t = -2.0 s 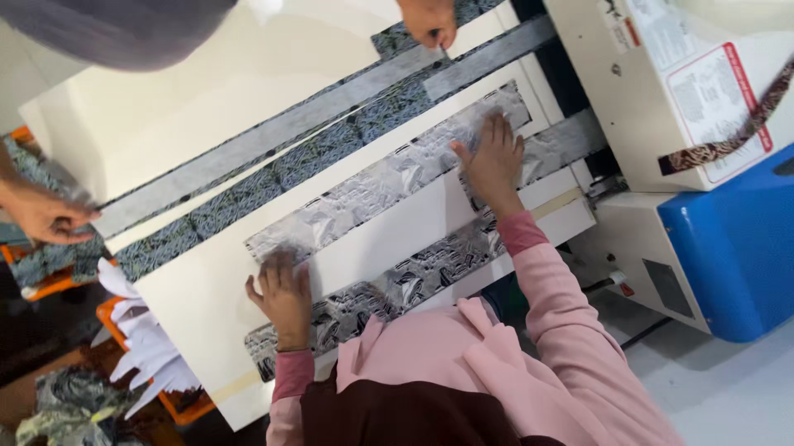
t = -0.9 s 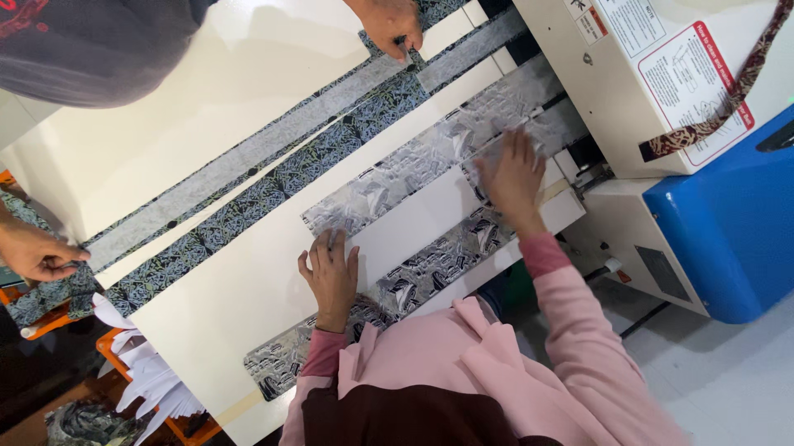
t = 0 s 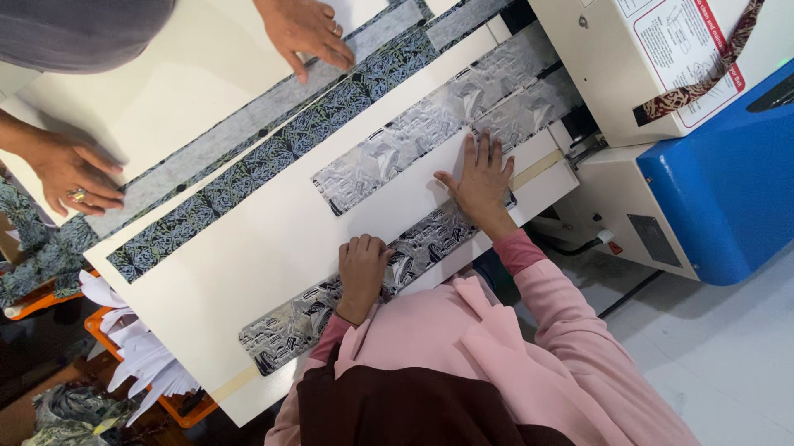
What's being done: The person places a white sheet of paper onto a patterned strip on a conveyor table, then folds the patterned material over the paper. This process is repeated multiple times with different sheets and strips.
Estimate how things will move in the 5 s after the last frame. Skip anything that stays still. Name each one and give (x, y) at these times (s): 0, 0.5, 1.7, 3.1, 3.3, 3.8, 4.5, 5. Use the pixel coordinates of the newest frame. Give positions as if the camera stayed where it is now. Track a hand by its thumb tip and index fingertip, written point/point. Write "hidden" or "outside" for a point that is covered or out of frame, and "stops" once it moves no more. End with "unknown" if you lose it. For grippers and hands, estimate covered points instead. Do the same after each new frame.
grey patterned fabric strip: (403, 258) (397, 260) (338, 239) (292, 260) stops
white paper strip: hidden hidden hidden (541, 79) (523, 103) (409, 199) (338, 240) (336, 246)
left hand: (393, 253)/(383, 249) (393, 263)/(395, 251) (235, 303)/(215, 298) (427, 149)/(434, 137) (440, 147)/(442, 138) (279, 275)/(279, 270) (231, 310)/(211, 309) (231, 319)/(208, 317)
right hand: (438, 173)/(472, 135) (424, 252)/(415, 230) (459, 141)/(466, 123) (502, 128)/(498, 112) (447, 183)/(475, 163) (510, 125)/(513, 116) (449, 157)/(459, 146) (456, 158)/(473, 137)

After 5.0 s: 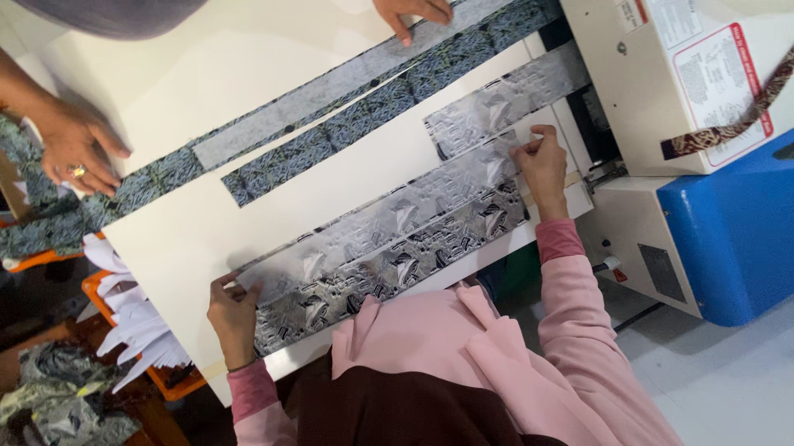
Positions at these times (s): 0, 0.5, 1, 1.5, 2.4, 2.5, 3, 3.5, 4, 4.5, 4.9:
grey patterned fabric strip: (378, 225) (378, 225) (378, 225) (383, 216) (428, 194) (428, 195) (431, 194) (463, 179) stops
white paper strip: (378, 223) (384, 207) (371, 212) (386, 213) (429, 191) (428, 192) (432, 191) (463, 178) stops
grey patterned fabric strip: (391, 269) (391, 269) (391, 269) (391, 269) (391, 269) (391, 269) (391, 269) (391, 269) (377, 274) (382, 276) (352, 285)
left hand: (258, 282)/(234, 277) (260, 274)/(231, 269) (251, 278)/(221, 272) (304, 283)/(292, 268) (362, 262)/(355, 239) (363, 262)/(355, 239) (365, 262)/(357, 239) (367, 277)/(353, 258) (367, 280)/(368, 267) (327, 323)/(324, 301) (250, 324)/(256, 317)
right hand: (513, 151)/(534, 131) (520, 139)/(537, 119) (514, 144)/(532, 123) (457, 176)/(499, 152) (481, 141)/(526, 114) (459, 149)/(497, 115) (431, 159)/(467, 123) (466, 187)/(472, 172) (397, 272)/(387, 257) (469, 240)/(474, 228) (463, 242)/(468, 232)

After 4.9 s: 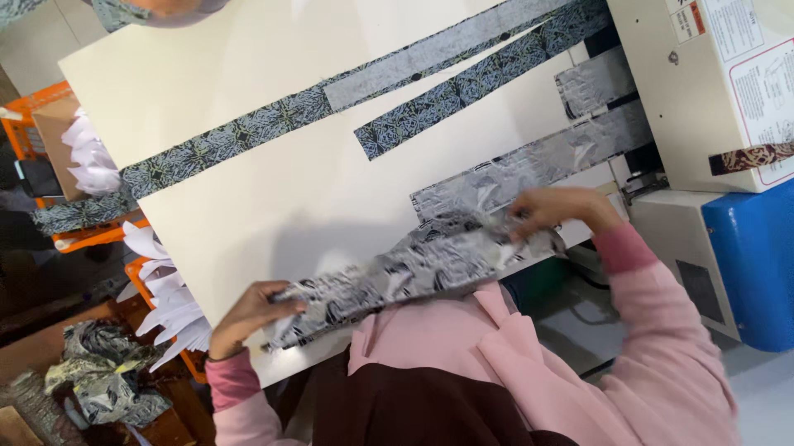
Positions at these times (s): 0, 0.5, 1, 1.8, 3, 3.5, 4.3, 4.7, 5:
grey patterned fabric strip: (403, 275) (404, 285) (394, 282) (353, 194) (290, 232) stops
white paper strip: hidden hidden hidden hidden outside outside (479, 181) (317, 222) (312, 221)
left hand: (297, 308)/(302, 301) (373, 310)/(385, 300) (274, 296)/(268, 294) (221, 255)/(203, 249) (273, 214)/(252, 186) (520, 172)/(524, 148) (343, 223)/(342, 218) (188, 297)/(182, 290) (187, 287)/(178, 293)
right hand: (517, 239)/(521, 228) (455, 287)/(432, 252) (542, 245)/(535, 242) (478, 125)/(490, 103) outside outside (642, 105)/(648, 93) (464, 141)/(467, 140) (445, 146)/(463, 126)

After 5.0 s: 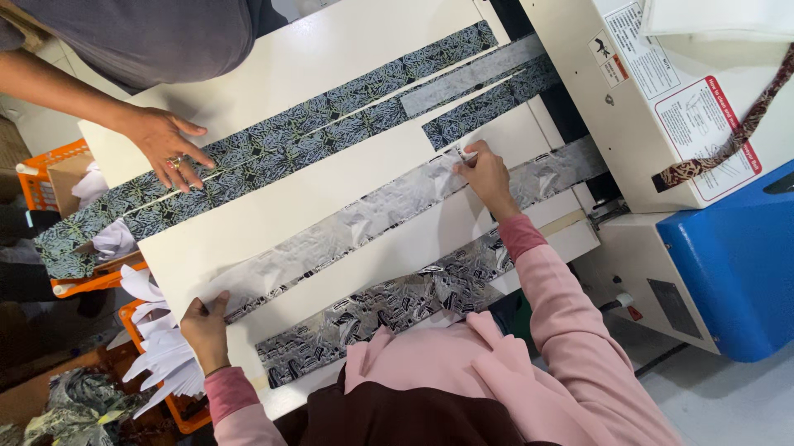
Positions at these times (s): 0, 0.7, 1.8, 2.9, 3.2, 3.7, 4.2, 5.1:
grey patterned fabric strip: (345, 242) (345, 242) (345, 242) (270, 253) (265, 263) (332, 230) (333, 225) (319, 233)
white paper strip: (341, 232) (302, 238) (266, 239) (235, 262) (245, 268) (315, 234) stops
grey patterned fabric strip: (391, 305) (391, 305) (391, 305) (391, 305) (391, 305) (391, 305) (391, 305) (344, 340)
left hand: (226, 293)/(216, 298) (219, 301)/(192, 301) (189, 290)/(182, 303) (160, 323)/(147, 331) (197, 335)/(179, 322) (275, 299)/(263, 278) (287, 292)/(273, 267) (291, 363)/(299, 348)
right hand: (454, 167)/(469, 151) (439, 172)/(446, 156) (389, 211)/(402, 175) (360, 234)/(378, 196) (347, 242)/(378, 205) (414, 181)/(463, 157) (417, 173)/(468, 153) (374, 356)/(379, 344)

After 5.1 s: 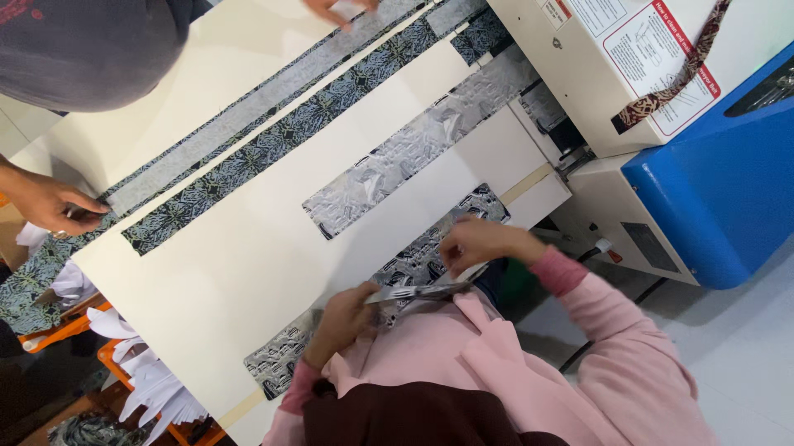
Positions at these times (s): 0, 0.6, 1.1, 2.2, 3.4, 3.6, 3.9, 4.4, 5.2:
grey patterned fabric strip: (403, 287) (379, 292) (367, 241) (349, 261) stops
white paper strip: hidden hidden hidden outside (399, 216) (345, 255) (346, 251) (331, 267) (282, 278)
left hand: (377, 304)/(380, 291) (324, 315)/(323, 308) (271, 311)/(264, 311) (271, 276)/(254, 265) (317, 276)/(319, 269) (274, 316)/(273, 313) (272, 319)/(262, 322) (268, 327)/(251, 328) (262, 328)/(232, 325)
right hand: (457, 282)/(455, 272) (454, 247)/(456, 243) (486, 150)/(494, 135) outside (525, 129)/(530, 123) (496, 147)/(499, 140) (481, 157)/(492, 143) (486, 163)/(503, 142) (491, 153)/(498, 133)

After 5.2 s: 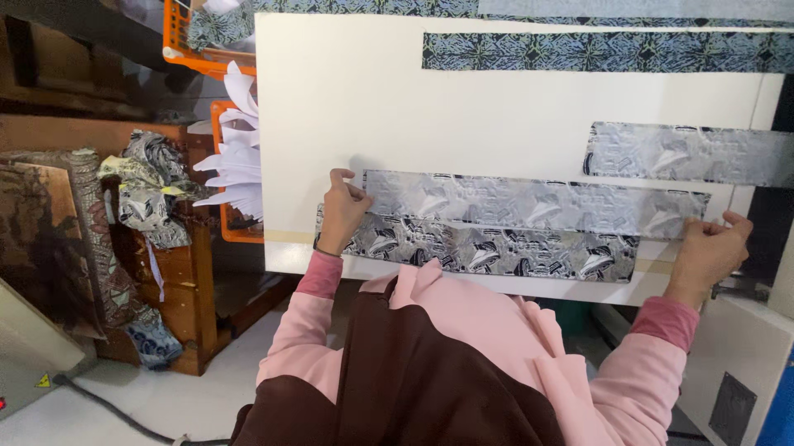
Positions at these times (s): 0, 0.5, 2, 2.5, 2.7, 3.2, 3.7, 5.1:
grey patterned fabric strip: (533, 207) (577, 224) (777, 247) stops
white paper strip: (533, 206) (653, 237) (780, 245) stops
grey patterned fabric strip: (484, 250) (484, 250) (484, 250) (484, 250) (484, 250) (471, 255) (501, 224) (445, 140)
left hand: (370, 197)/(351, 174) (416, 228)/(416, 208) (486, 250)/(491, 226) (469, 250)/(468, 227) (463, 250)/(460, 240) (461, 259)/(469, 252) (378, 218)/(369, 216) (343, 145)/(333, 113)
right hand: (691, 226)/(723, 215) (609, 218)/(659, 217) (573, 248)/(594, 229) (503, 239)/(541, 199) (478, 244)/(522, 195) (485, 269)/(494, 259) (630, 227)/(631, 217) outside

